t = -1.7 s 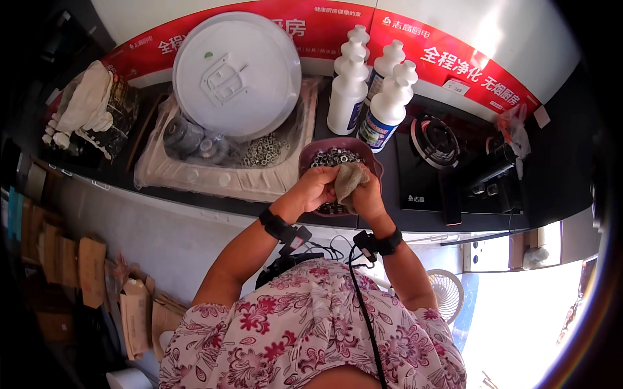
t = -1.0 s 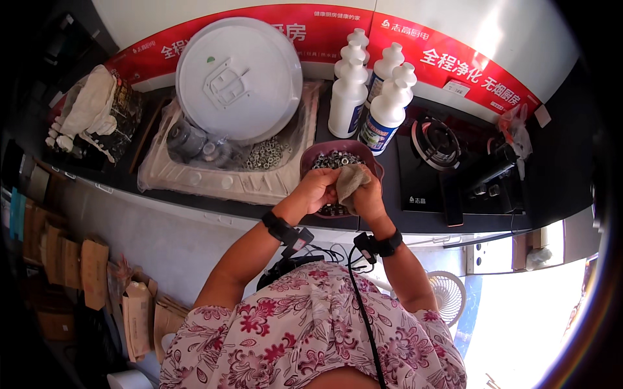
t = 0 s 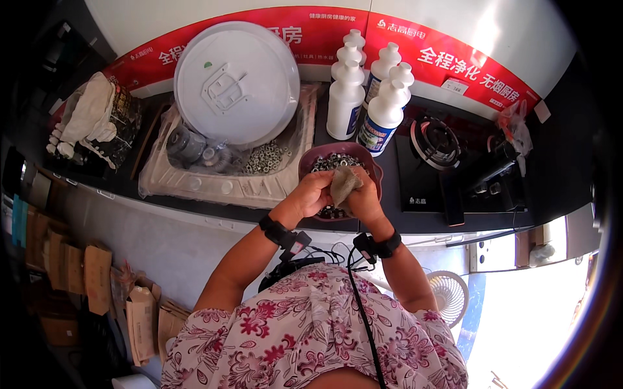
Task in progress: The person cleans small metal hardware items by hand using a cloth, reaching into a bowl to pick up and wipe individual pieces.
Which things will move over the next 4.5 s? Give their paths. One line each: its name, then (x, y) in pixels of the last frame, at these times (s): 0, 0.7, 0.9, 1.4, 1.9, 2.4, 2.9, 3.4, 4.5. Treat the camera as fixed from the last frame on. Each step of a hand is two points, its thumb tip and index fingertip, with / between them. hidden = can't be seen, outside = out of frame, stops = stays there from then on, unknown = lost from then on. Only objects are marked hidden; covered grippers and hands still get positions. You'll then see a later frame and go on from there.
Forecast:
gray-beige cloth: (344, 183) (362, 176) (362, 176) (359, 177) (360, 176) (358, 176) (348, 180) stops
small metal nut: (329, 189) (275, 157) hidden hidden hidden hidden hidden hidden hidden
left hand: (334, 172)/(342, 175) (277, 147)/(279, 144) (272, 152)/(272, 147) (320, 177)/(319, 175) (322, 177)/(322, 177) (323, 175)/(324, 174) (334, 175)/(339, 170) (337, 177)/(343, 175) (336, 174)/(345, 175)
right hand: (342, 184)/(343, 171) (361, 170)/(353, 167) (359, 170)/(352, 166) (356, 172)/(350, 168) (358, 177)/(349, 170) (356, 177)/(347, 169) (346, 182)/(344, 171) stops

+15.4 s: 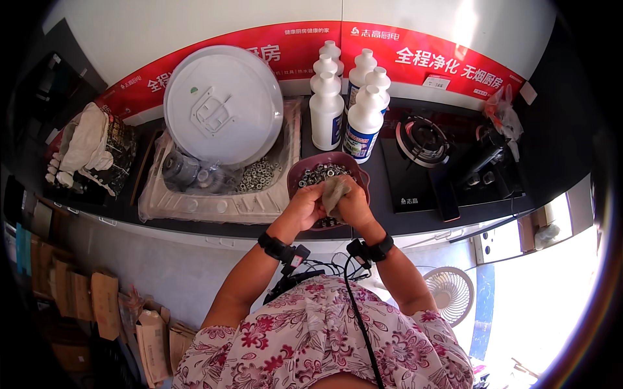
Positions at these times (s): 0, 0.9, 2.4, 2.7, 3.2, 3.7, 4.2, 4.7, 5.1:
gray-beige cloth: (334, 193) (349, 182) (347, 182) (346, 181) (334, 191) stops
small metal nut: (323, 187) (270, 165) hidden hidden hidden hidden hidden hidden hidden
left hand: (323, 184)/(334, 185) (268, 156)/(269, 157) (316, 197)/(318, 193) (322, 185)/(324, 181) (322, 184)/(331, 183) stops
right hand: (332, 191)/(333, 181) (347, 177)/(340, 174) (344, 182)/(336, 176) (343, 184)/(337, 179) (332, 192)/(332, 179) stops

